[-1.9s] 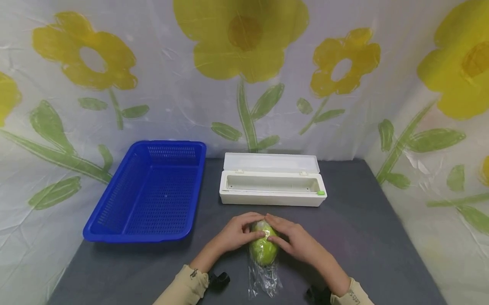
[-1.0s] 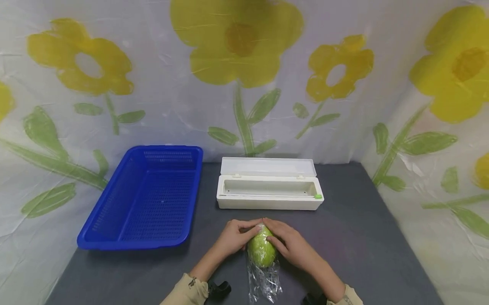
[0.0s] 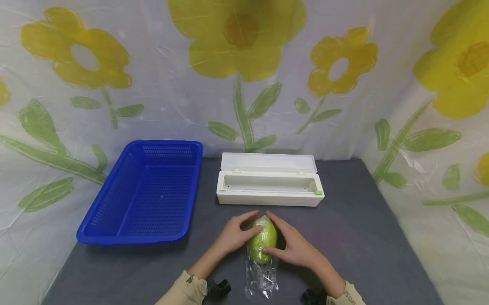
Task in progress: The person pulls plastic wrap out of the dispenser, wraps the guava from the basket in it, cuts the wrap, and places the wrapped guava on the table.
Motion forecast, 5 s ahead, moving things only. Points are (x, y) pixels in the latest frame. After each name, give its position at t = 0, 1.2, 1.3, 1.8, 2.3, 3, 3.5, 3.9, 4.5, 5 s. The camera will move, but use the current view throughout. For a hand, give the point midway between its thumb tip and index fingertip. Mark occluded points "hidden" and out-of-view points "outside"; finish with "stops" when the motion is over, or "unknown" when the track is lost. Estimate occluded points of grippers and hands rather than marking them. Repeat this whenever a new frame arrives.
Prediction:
right hand: (259, 230) (258, 231) (259, 229) (258, 232) (258, 232) (258, 233) (259, 232) (256, 234) (257, 234) (257, 244)

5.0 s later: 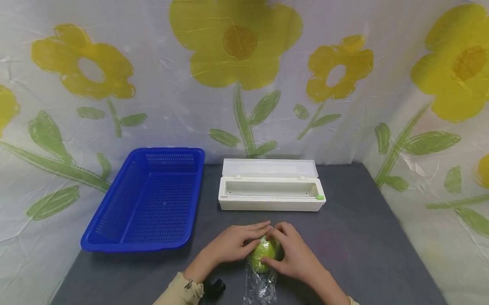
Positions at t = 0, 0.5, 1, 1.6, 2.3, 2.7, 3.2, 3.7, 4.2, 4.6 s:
left hand: (262, 234) (260, 232) (254, 231) (249, 229) (247, 231) (247, 230) (254, 229) (254, 230) (258, 233) (257, 235)
right hand: (259, 249) (259, 249) (268, 247) (275, 245) (270, 234) (266, 233) (263, 231) (261, 230) stops

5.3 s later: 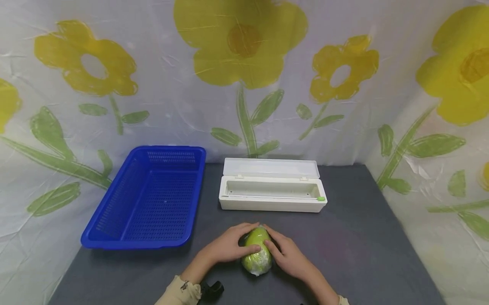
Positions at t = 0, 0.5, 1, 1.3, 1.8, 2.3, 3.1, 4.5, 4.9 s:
left hand: (256, 234) (253, 239) (254, 244) (253, 246) (253, 247) (254, 248) (255, 249) (254, 253) (251, 250)
right hand: (259, 231) (257, 234) (253, 246) (253, 247) (254, 247) (251, 248) (253, 249) (257, 250) (253, 249)

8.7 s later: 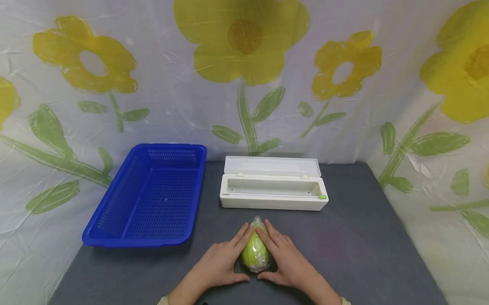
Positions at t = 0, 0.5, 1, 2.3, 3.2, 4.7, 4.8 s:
left hand: (249, 250) (248, 246) (248, 246) (248, 245) (251, 246) (254, 240) (255, 240)
right hand: (252, 250) (258, 245) (259, 247) (250, 237) (254, 243) (254, 235) (253, 236)

